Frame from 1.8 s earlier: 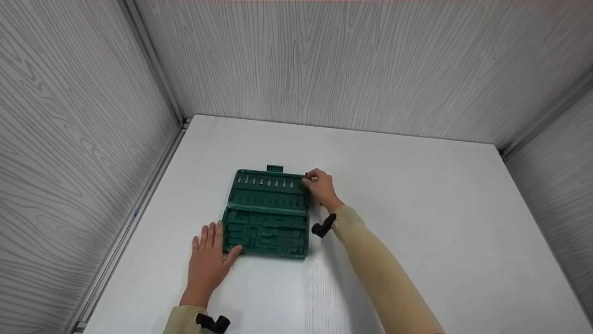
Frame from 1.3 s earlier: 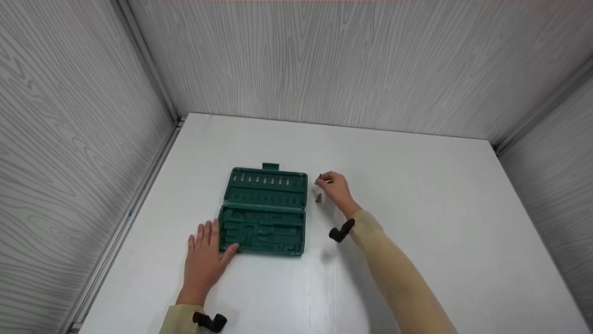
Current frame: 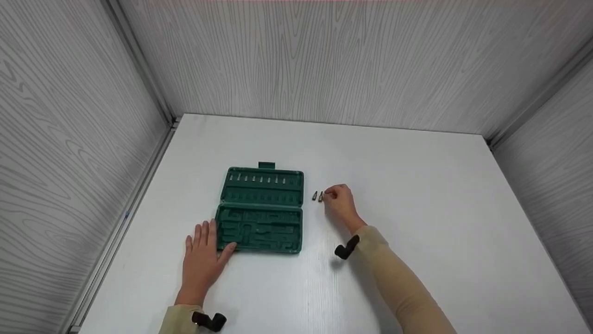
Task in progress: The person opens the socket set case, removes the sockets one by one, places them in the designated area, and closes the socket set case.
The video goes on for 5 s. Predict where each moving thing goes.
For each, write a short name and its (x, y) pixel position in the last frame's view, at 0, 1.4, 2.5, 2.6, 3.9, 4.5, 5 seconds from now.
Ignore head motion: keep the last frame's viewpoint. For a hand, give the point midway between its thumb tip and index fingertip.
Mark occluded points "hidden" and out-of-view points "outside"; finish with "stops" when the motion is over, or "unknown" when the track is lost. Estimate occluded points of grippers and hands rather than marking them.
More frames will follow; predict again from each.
small metal bit socket: (284, 181) (284, 181) (284, 180) (284, 180) (292, 171) (309, 179) (324, 189)
right hand: (321, 190) (283, 173) (281, 174) (281, 174) (286, 168) (303, 176) (320, 186)

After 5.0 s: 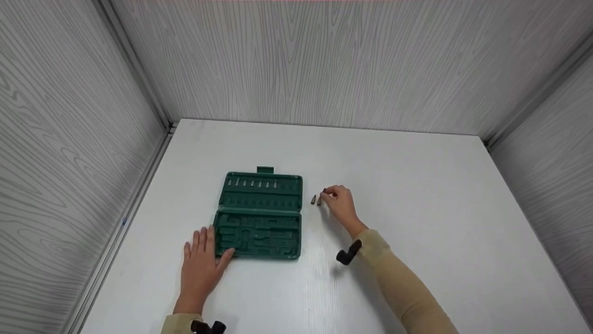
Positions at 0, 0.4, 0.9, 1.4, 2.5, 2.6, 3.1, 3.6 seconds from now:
right hand: (319, 190) (323, 200) (324, 197) (315, 186) (273, 176) stops

